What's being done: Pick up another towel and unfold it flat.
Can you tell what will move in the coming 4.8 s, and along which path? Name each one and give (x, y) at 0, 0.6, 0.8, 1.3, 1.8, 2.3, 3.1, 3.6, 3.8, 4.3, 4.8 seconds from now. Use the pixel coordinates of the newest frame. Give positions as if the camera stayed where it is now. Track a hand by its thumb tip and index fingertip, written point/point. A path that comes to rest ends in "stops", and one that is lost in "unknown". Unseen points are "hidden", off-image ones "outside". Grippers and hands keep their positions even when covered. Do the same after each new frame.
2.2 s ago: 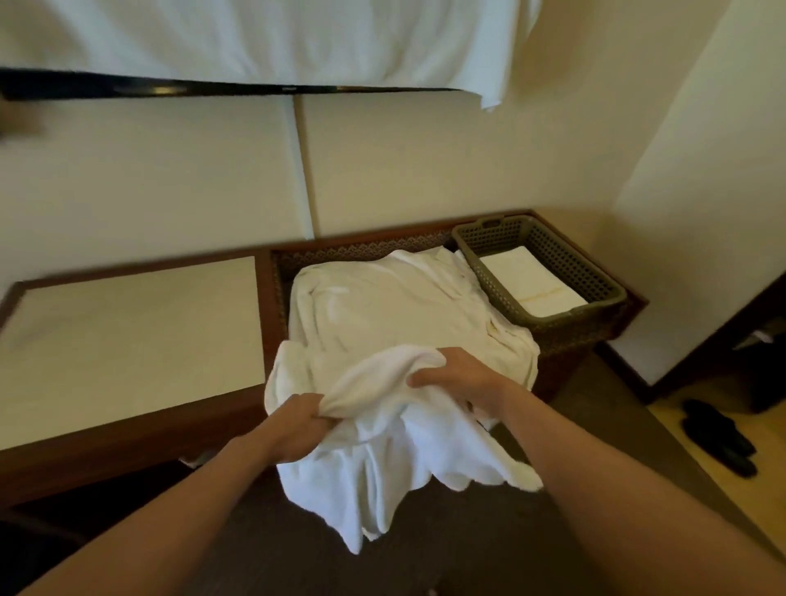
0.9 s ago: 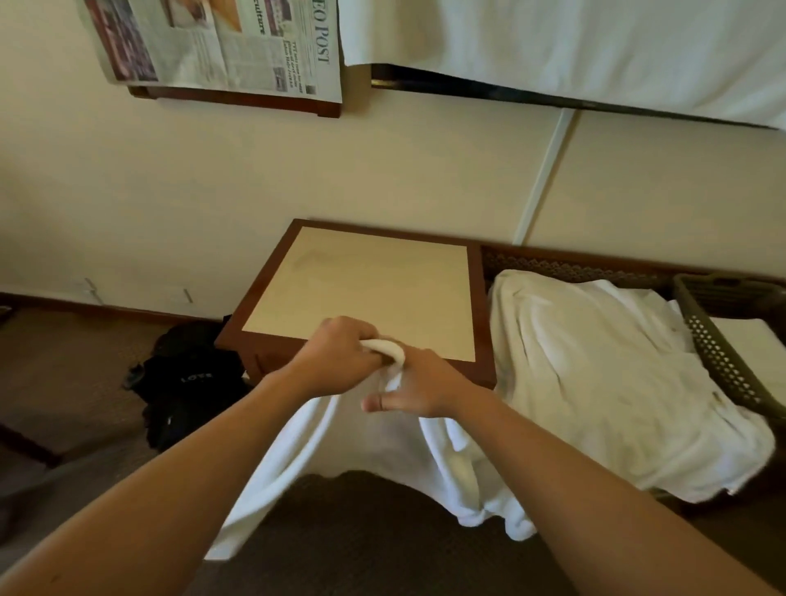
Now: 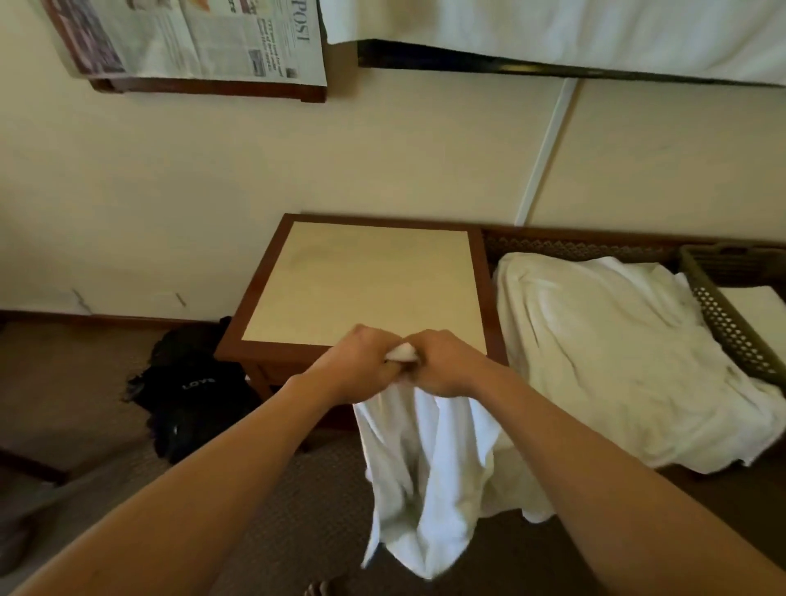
white towel: (424, 467) (358, 385) (322, 416) (345, 405) (307, 437) (283, 444) (306, 456) (292, 448) (304, 439) (320, 436) (320, 430)
left hand: (401, 362)/(396, 372) (281, 402)/(279, 419) (324, 360)/(308, 384) (267, 377)/(265, 383) (323, 376)/(332, 389) (297, 371)/(309, 372) (330, 389)/(325, 401) (331, 381)/(326, 382) (321, 390)/(316, 398) (330, 408)/(325, 428) (326, 416)/(327, 427)
right hand: (397, 376)/(396, 364) (399, 273)/(403, 267) (346, 387)/(370, 312) (373, 319)/(385, 332) (321, 383)/(325, 349) (344, 379)/(354, 387) (330, 379)/(331, 382) (343, 371)/(334, 363) (350, 365)/(337, 362) (327, 349)/(314, 351) (332, 334)/(316, 335)

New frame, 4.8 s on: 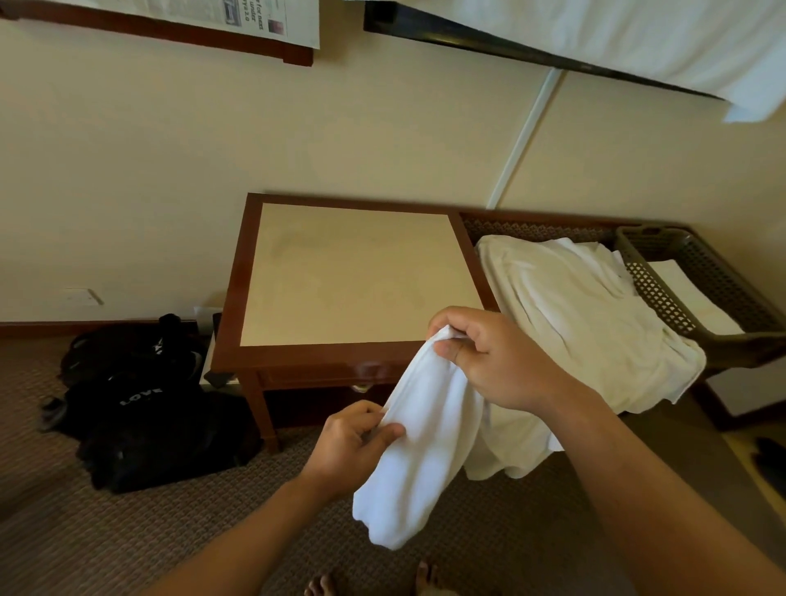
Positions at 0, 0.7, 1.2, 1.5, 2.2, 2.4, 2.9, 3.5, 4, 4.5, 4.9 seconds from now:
white towel: (420, 442) (366, 446) (391, 449) (397, 453) (396, 432) (408, 435) (411, 448) (436, 457) (432, 452) (437, 441) (428, 452)
left hand: (399, 424)/(398, 435) (383, 385)/(361, 402) (356, 368)/(360, 391) (342, 412)/(343, 404) (306, 416)/(316, 411) (284, 429)/(291, 420) (266, 418)/(243, 401) (363, 450)/(368, 444) (396, 460)/(399, 455) (387, 438)/(394, 432) (344, 413)/(347, 405)
right hand: (434, 342)/(428, 346) (371, 421)/(374, 327) (394, 402)/(405, 381) (417, 394)/(416, 385) (424, 376)/(441, 370) (448, 365)/(461, 365) (450, 395)/(462, 394) (445, 318)/(477, 333) (433, 292)/(462, 323) (450, 285)/(476, 324) (467, 287)/(494, 324)

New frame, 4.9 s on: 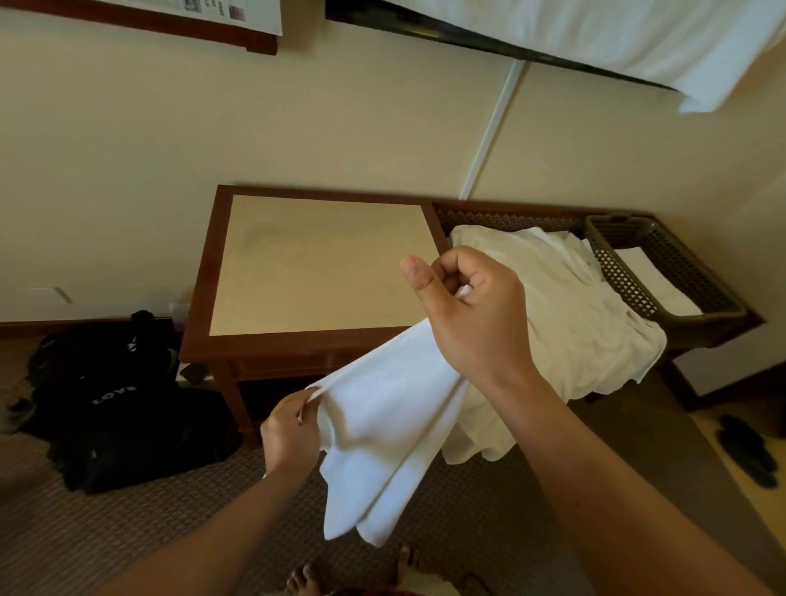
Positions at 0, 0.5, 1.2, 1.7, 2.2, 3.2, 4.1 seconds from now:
white towel: (387, 424) (363, 412) (365, 382) (429, 431) (446, 405) (380, 265) (381, 257)
left hand: (311, 396)/(316, 388) (230, 344)/(246, 333) (247, 326)/(256, 334) (281, 361)/(302, 349) (303, 371)/(315, 355) (296, 169)/(306, 169) (320, 184)/(315, 186)
right hand: (409, 258)/(436, 294) (476, 340)/(468, 328) (470, 366)/(466, 357) (524, 360)/(524, 358) (542, 334)/(538, 337) (481, 196)/(478, 205) (441, 194)/(444, 202)

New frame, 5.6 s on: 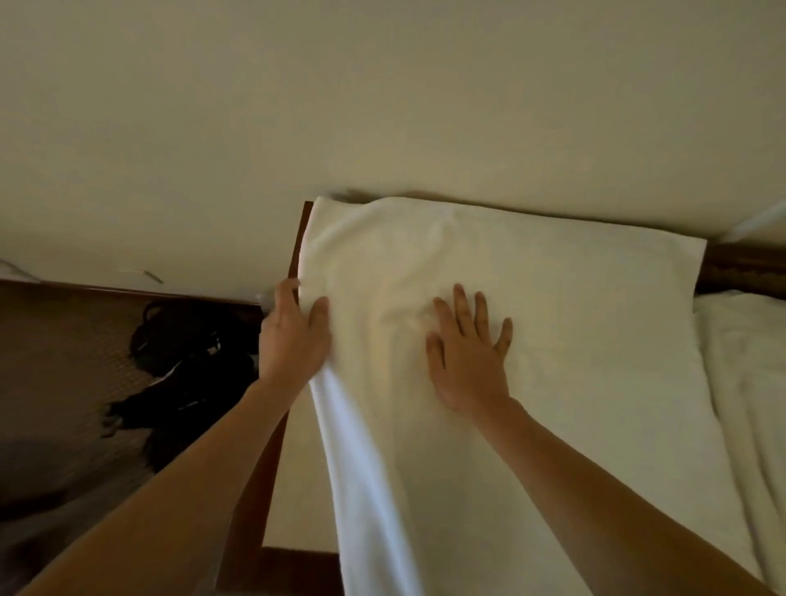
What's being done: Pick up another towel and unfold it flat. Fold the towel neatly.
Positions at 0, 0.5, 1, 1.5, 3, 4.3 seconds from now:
white towel: (516, 393) (541, 449) (524, 453) (501, 441) (511, 438) (463, 383)
left hand: (322, 299)/(302, 286) (338, 517)/(322, 491) (282, 528)/(262, 491) (304, 520)/(272, 466) (372, 508)/(330, 449) (349, 272)/(328, 239)
right hand: (436, 332)/(440, 297) (442, 515)/(449, 461) (436, 537)/(443, 466) (537, 561)/(541, 498) (685, 557)/(706, 514) (580, 318)/(605, 298)

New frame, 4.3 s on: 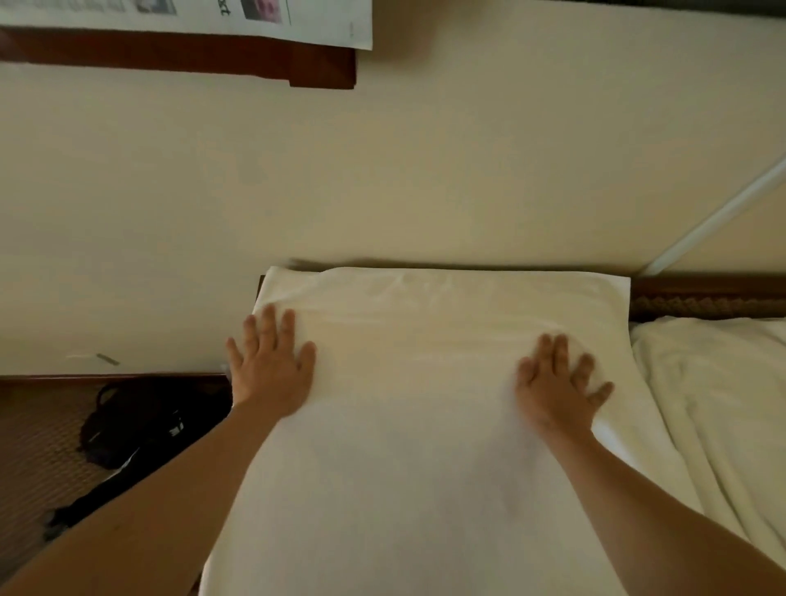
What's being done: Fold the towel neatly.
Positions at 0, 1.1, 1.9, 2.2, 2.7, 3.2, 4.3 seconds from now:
white towel: (430, 442) (456, 397) (473, 389) (462, 410) (449, 424) (444, 470) (424, 512)
left hand: (306, 343)/(284, 312) (518, 321)/(500, 293) (599, 317)/(590, 288) (524, 307)/(510, 275) (354, 310)/(332, 281) (272, 303)/(245, 286) (265, 252)/(267, 252)
right hand: (532, 363)/(552, 340) (617, 285)/(616, 303) (599, 298)/(595, 277) (593, 294)/(601, 273) (524, 298)/(541, 279) (313, 357)/(342, 326) (271, 368)/(263, 406)

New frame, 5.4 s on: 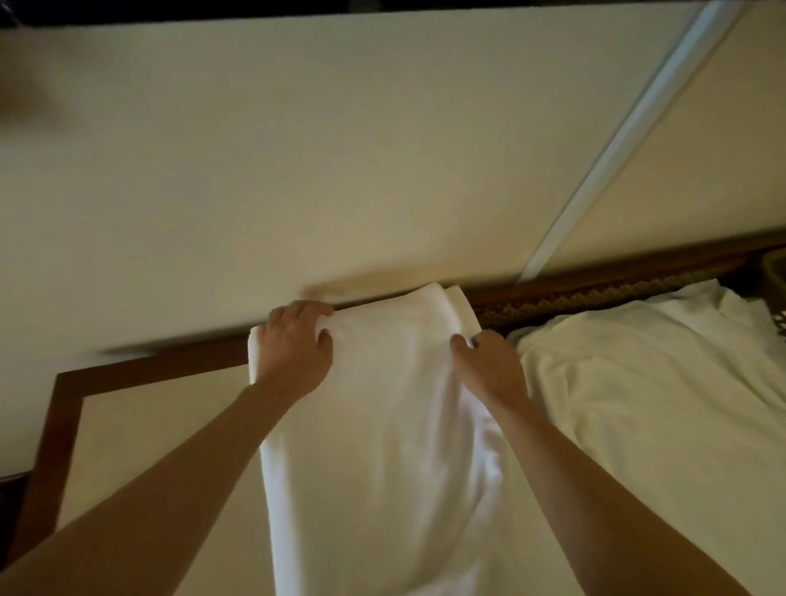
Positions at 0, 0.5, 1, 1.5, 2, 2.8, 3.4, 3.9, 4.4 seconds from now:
white towel: (387, 467) (388, 456) (385, 453) (393, 460) (390, 467) (396, 501) (396, 535) outside outside
left hand: (322, 333)/(329, 312) (292, 340)/(282, 337) (285, 342)/(285, 333) (269, 342)/(262, 341) (261, 362)/(260, 385) (272, 419)/(264, 454) (262, 490)/(260, 519) outside outside
right hand: (458, 337)/(465, 355) (466, 310)/(469, 325) (452, 294)/(459, 314) (462, 296)/(472, 316) (475, 325)/(487, 338) (493, 375)/(500, 386) (503, 422)/(518, 424) outside outside

